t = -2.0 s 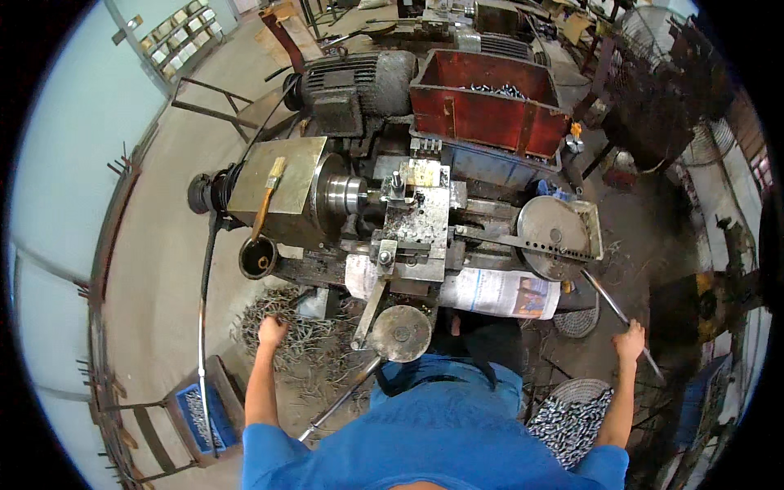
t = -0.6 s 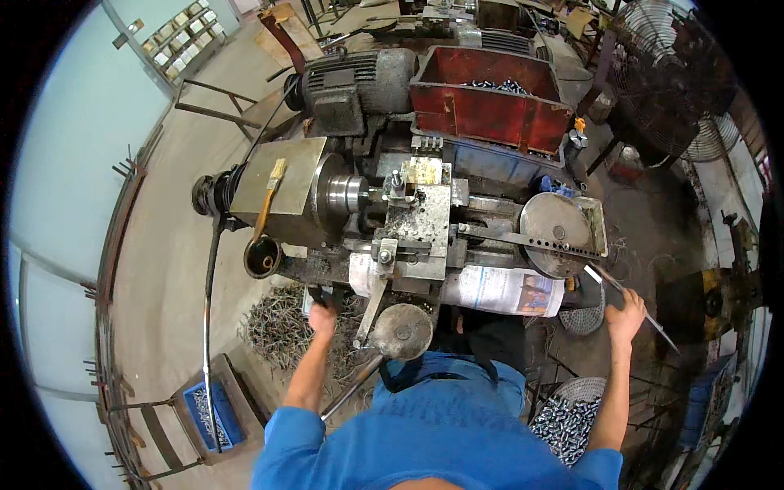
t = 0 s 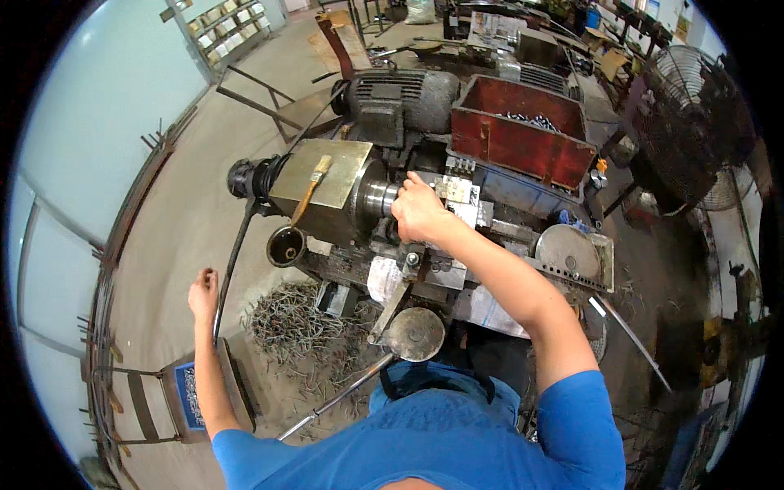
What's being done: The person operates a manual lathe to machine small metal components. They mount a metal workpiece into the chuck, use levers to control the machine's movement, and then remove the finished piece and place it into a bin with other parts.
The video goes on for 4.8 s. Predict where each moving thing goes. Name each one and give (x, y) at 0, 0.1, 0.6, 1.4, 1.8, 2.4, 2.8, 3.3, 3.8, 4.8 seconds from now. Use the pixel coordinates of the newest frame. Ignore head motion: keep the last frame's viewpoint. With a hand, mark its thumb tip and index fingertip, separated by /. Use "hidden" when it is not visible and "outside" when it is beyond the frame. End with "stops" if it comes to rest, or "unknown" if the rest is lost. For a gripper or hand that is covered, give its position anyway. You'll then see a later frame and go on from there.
long chuck clamping lever: (222, 306) (221, 304) (248, 303) (235, 285) (239, 259) (239, 274) (241, 331) (241, 331) (241, 331) (218, 309)
small metal workpiece: hidden hidden hidden hidden hidden (584, 416) (488, 303) (449, 279) (422, 256) (436, 195)
left hand: (218, 279)/(214, 278) (225, 297)/(216, 300) (260, 314)/(249, 317) (244, 296)/(243, 298) (241, 281)/(240, 286) (240, 297)/(231, 287) (436, 288)/(442, 292) (442, 283)/(443, 294) (370, 263)/(375, 264) (218, 324)/(213, 322)
right hand: (409, 230)/(409, 219) (407, 227)/(408, 220) (407, 223)/(409, 217) (632, 304)/(636, 279) (561, 447)/(568, 440) (569, 431)/(574, 419) (504, 351)/(493, 318) (456, 324)/(442, 299) (432, 273)/(417, 258) (425, 208)/(420, 200)

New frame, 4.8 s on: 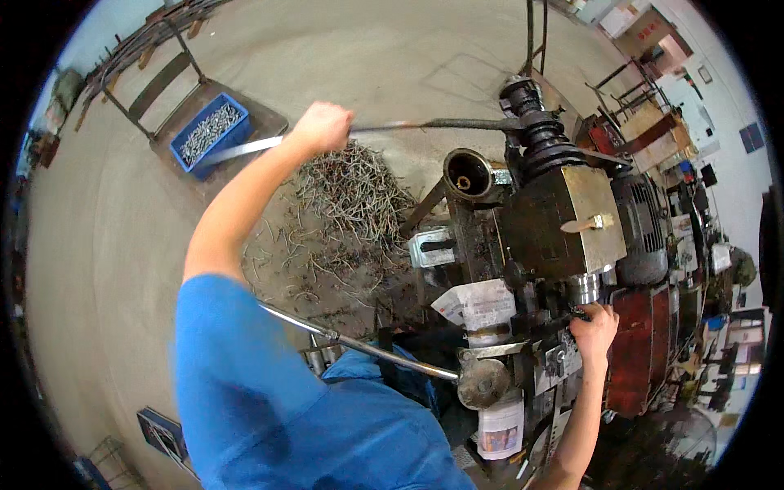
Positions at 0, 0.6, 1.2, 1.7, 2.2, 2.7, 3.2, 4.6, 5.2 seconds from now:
straight steel carriage feed lever: hidden hidden outside (466, 475) (464, 487) outside outside stops
long chuck clamping lever: (361, 127) (364, 122) (364, 122) (364, 122) (364, 122) (364, 122) (364, 122) (431, 154) (443, 140)
small metal workpiece: (584, 312) (574, 298) (562, 283) (562, 283) (562, 283) (562, 283) (567, 286) hidden hidden
left hand: (339, 134)/(339, 127) (416, 220)/(413, 199) (405, 223)/(414, 213) (388, 264)/(390, 253) (403, 231)/(403, 222) (421, 244)/(407, 233) (432, 162)/(429, 152) (411, 160)/(401, 160) (407, 145)/(398, 143)
right hand: (581, 318)/(583, 308) (584, 380)/(599, 355) outside (429, 488)/outside outside (513, 489)/(528, 487) (565, 329)/(574, 319) (602, 450)/(626, 438) outside

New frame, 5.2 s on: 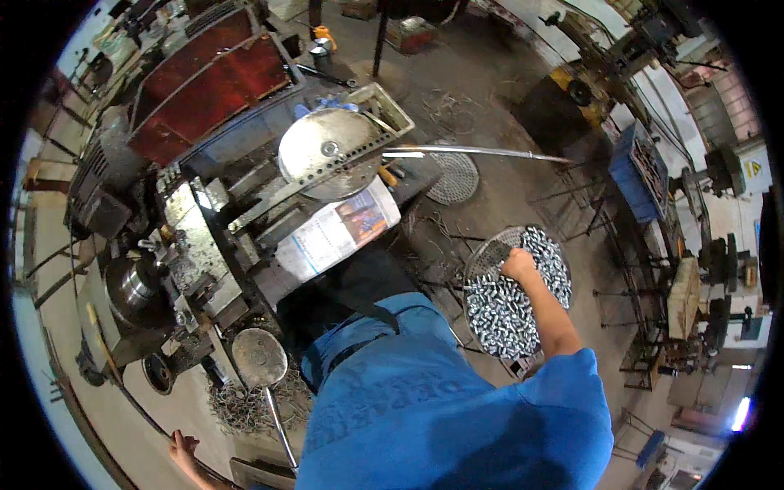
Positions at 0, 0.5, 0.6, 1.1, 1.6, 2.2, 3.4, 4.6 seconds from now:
long chuck clamping lever: (153, 423) (144, 424) (144, 424) (144, 424) (144, 424) (187, 462) (155, 471) (155, 471)
small metal workpiece: hidden (472, 223) (394, 228) (229, 333) (193, 337) (151, 271) stops
flat white metal strip: (403, 154) (403, 154) (403, 154) (403, 154) (403, 154) (403, 154) (403, 154) (379, 123)
left hand: (174, 431)/(178, 432) (168, 425)/(158, 418) (167, 394)/(161, 381) (235, 330)/(240, 331) (191, 349)/(200, 344) (209, 465)/(208, 466) (209, 405)/(209, 405) (222, 406)/(223, 405)
right hand: (505, 264)/(511, 257) (475, 242)/(471, 231) (420, 259)/(404, 239) (277, 352)/(241, 339) (230, 333)/(209, 324) (177, 280)/(175, 270) (415, 195)/(412, 172) (380, 165)/(385, 158)

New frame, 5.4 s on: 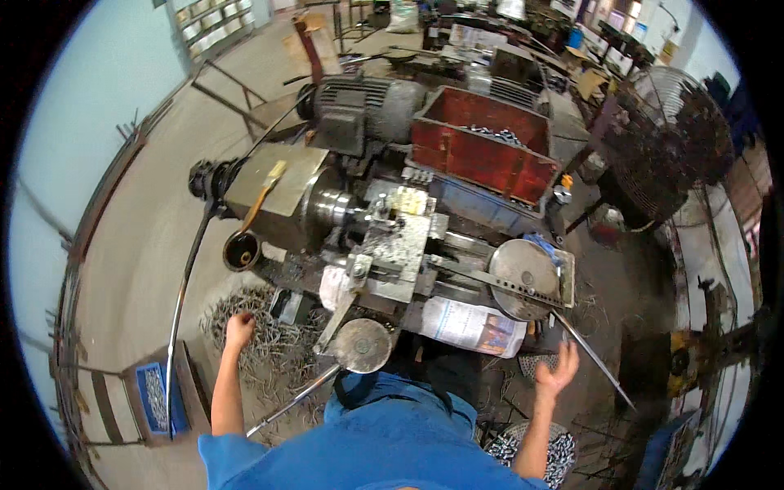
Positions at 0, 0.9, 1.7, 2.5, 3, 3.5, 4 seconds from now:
straight steel carriage feed lever: (594, 358) (542, 377) (576, 371) (605, 362) stops
long chuck clamping lever: (179, 306) (179, 306) (179, 306) (179, 306) (160, 299) (174, 309) (196, 316)
left hand: (255, 318)/(253, 317) (255, 329)/(249, 324) (270, 303)/(263, 299) (271, 304)/(265, 298) (188, 309)/(184, 300) (192, 310)/(184, 318) (215, 324)/(205, 325)
right hand: (548, 361)/(566, 342) (534, 417)/(545, 413) (578, 386)/(589, 379) (422, 247)/(405, 224) (386, 203)/(376, 183) (367, 225)/(367, 213) (365, 224)/(368, 217)

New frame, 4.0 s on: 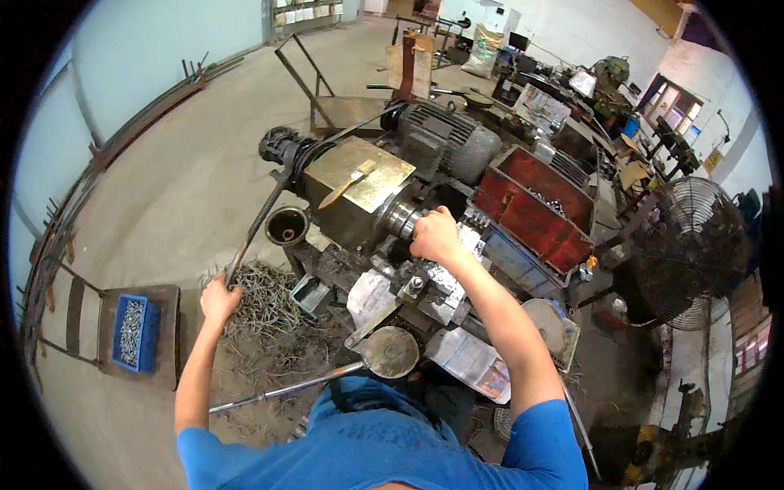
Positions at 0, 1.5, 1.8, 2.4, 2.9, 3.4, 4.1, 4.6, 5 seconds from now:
long chuck clamping lever: (233, 272) (236, 221) (236, 216) (300, 226) (300, 226) (300, 226) (300, 226) (222, 284) (225, 280)
small metal workpiece: hidden hidden hidden (509, 478) (440, 349) (418, 316) (419, 311) (424, 228) (424, 231)
left hand: (237, 286)/(224, 284) (230, 242)/(231, 245) (229, 241)/(230, 245) (277, 293)/(265, 285) (403, 297)/(402, 292) (410, 323)/(403, 323) (368, 305)/(368, 300) (227, 297)/(220, 282) (224, 298)/(217, 285)
right hand: (420, 245)/(423, 239) (500, 482)/(503, 486) (506, 479)/(506, 485) (505, 479)/(507, 482) (417, 390)/(436, 369) (396, 367)/(408, 351) (421, 346)/(415, 322) (425, 253)/(428, 246) (419, 250)/(422, 240)

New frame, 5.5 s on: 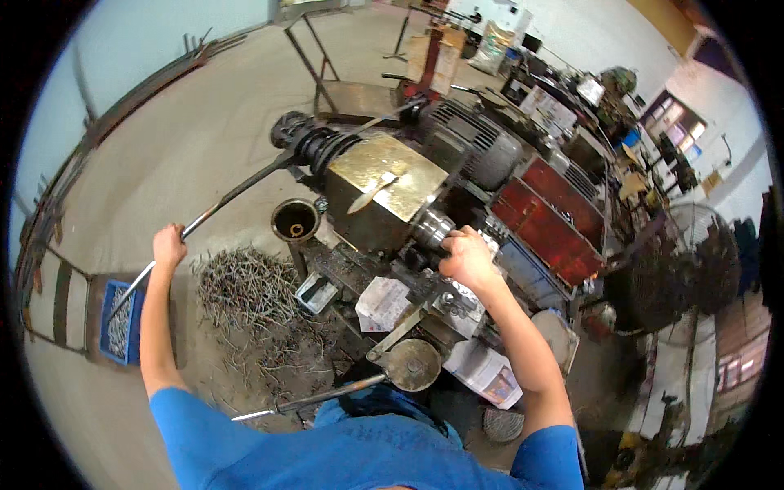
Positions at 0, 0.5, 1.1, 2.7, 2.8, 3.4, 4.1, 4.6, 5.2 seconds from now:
straight steel carriage feed lever: (573, 428) (573, 428) (526, 433) (577, 429) stops
long chuck clamping lever: (190, 229) (205, 248) (205, 248) (205, 248) (205, 248) (238, 268) (231, 235) (229, 226) (284, 296)
left hand: (182, 237)/(184, 227) (290, 295)/(290, 280) (252, 311)/(248, 308) (271, 256)/(268, 249) (244, 237)/(241, 231) (240, 285)/(222, 279) (221, 262)/(218, 263) (227, 248)/(224, 249) (384, 288)/(385, 279)
right hand: (448, 264)/(448, 251) (549, 382)/(555, 365) (516, 459)/(525, 458) (454, 275)/(456, 259) (447, 266)/(449, 256) (435, 257)/(437, 252) (581, 389)/(596, 367) outside (507, 429)/(514, 403)

